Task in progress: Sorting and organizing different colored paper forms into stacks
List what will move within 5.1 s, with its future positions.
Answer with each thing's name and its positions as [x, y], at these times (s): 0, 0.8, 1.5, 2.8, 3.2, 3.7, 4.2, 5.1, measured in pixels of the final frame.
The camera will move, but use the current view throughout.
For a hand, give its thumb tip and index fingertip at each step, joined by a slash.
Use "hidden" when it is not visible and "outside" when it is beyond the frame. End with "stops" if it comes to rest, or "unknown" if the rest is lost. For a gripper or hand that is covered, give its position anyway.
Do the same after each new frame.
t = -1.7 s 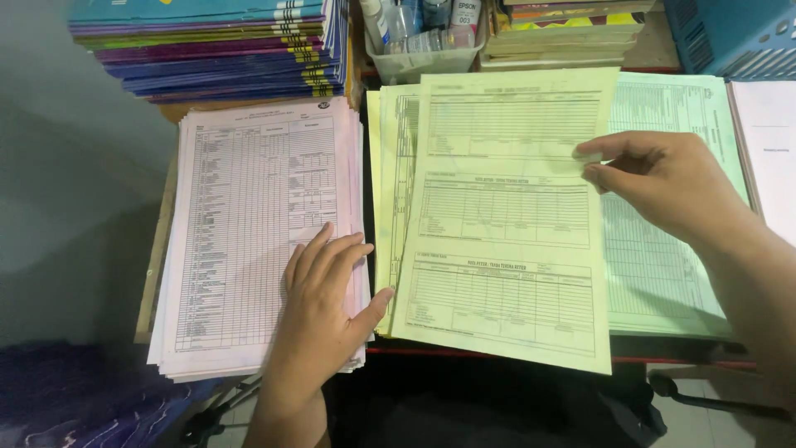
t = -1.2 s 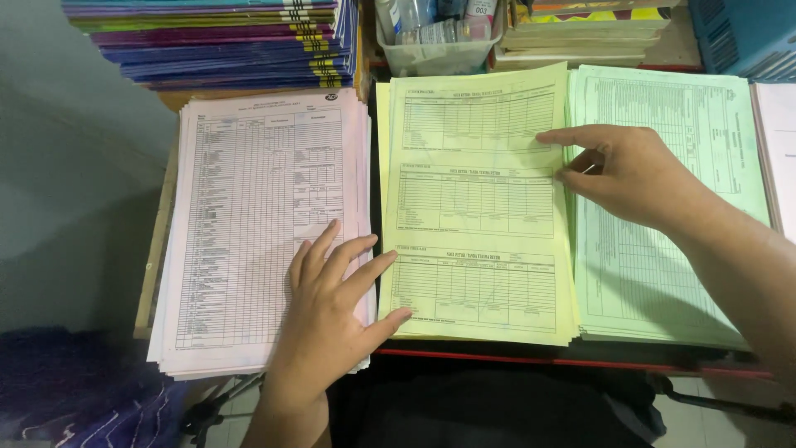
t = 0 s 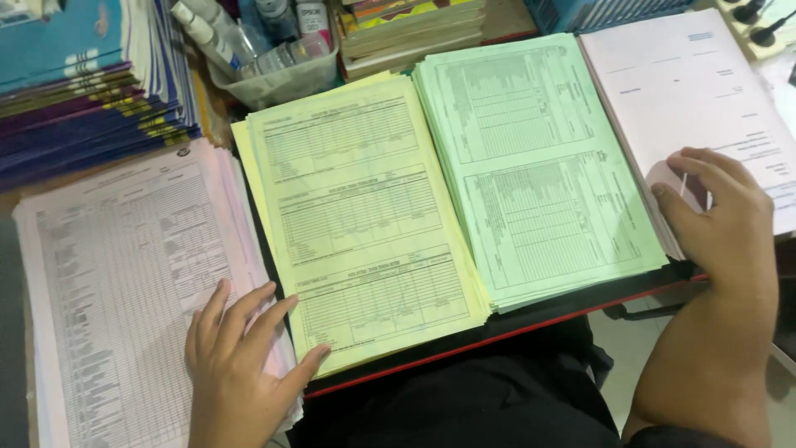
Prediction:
right hand: [661, 188]/[670, 164] [667, 190]/[644, 176] [660, 219]/[650, 177] [715, 254]/[669, 243] [705, 261]/[670, 251] [711, 189]/[697, 180] [700, 192]/[685, 180] [700, 196]/[682, 179]

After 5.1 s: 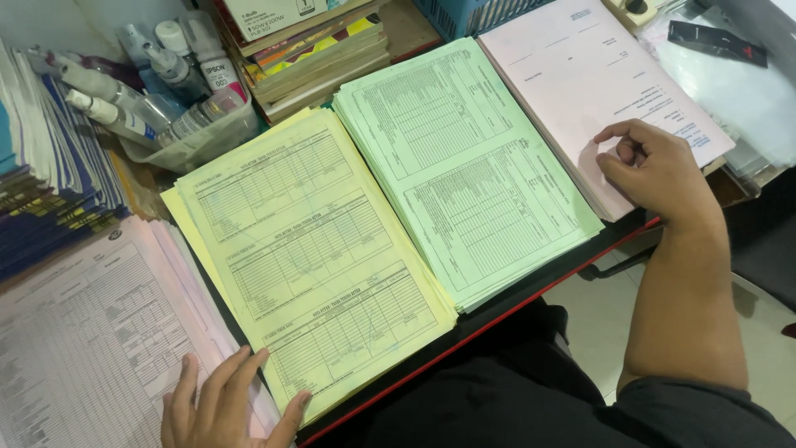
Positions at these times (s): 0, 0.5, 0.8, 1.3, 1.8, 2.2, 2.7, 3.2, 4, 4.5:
pink letter form with sparse text: [601, 98] [601, 98] [601, 98] [601, 98] [601, 98] [601, 98] [603, 95] [602, 95] [447, 176] [302, 324]
left hand: [308, 394]/[258, 358] [306, 393]/[256, 353] [305, 393]/[255, 356] [302, 392]/[255, 354] [304, 394]/[254, 355] [304, 397]/[257, 356] [303, 396]/[255, 357] [303, 396]/[254, 357] [275, 395]/[220, 367] [228, 408]/outside
right hand: [615, 162]/[596, 149] [621, 162]/[598, 147] [711, 129]/[706, 109] [696, 124]/[700, 115] [619, 222]/[585, 200] [624, 216]/[595, 213] [631, 211]/[603, 200] [632, 205]/[619, 205] [462, 322]/[445, 302] [479, 345]/[463, 339]

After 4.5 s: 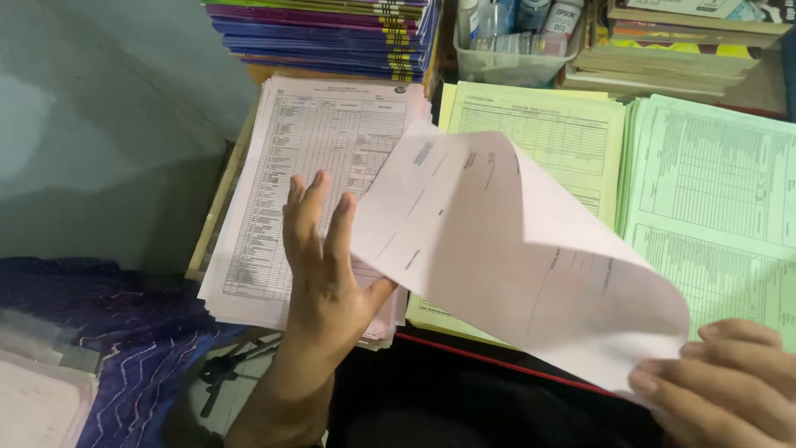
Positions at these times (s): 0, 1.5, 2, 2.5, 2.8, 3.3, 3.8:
pink letter form with sparse text: [510, 249] [303, 187] [321, 200] [325, 187] stops
left hand: [401, 261]/[344, 203] [312, 292]/[321, 294] [320, 275]/[338, 276] [373, 343]/[352, 272] [413, 311]/[407, 286] [397, 307]/[406, 276] [396, 314]/[404, 278]
right hand: [658, 395]/[646, 376] [605, 304]/[610, 264] [599, 310]/[599, 268] [614, 318]/[618, 279] outside outside outside

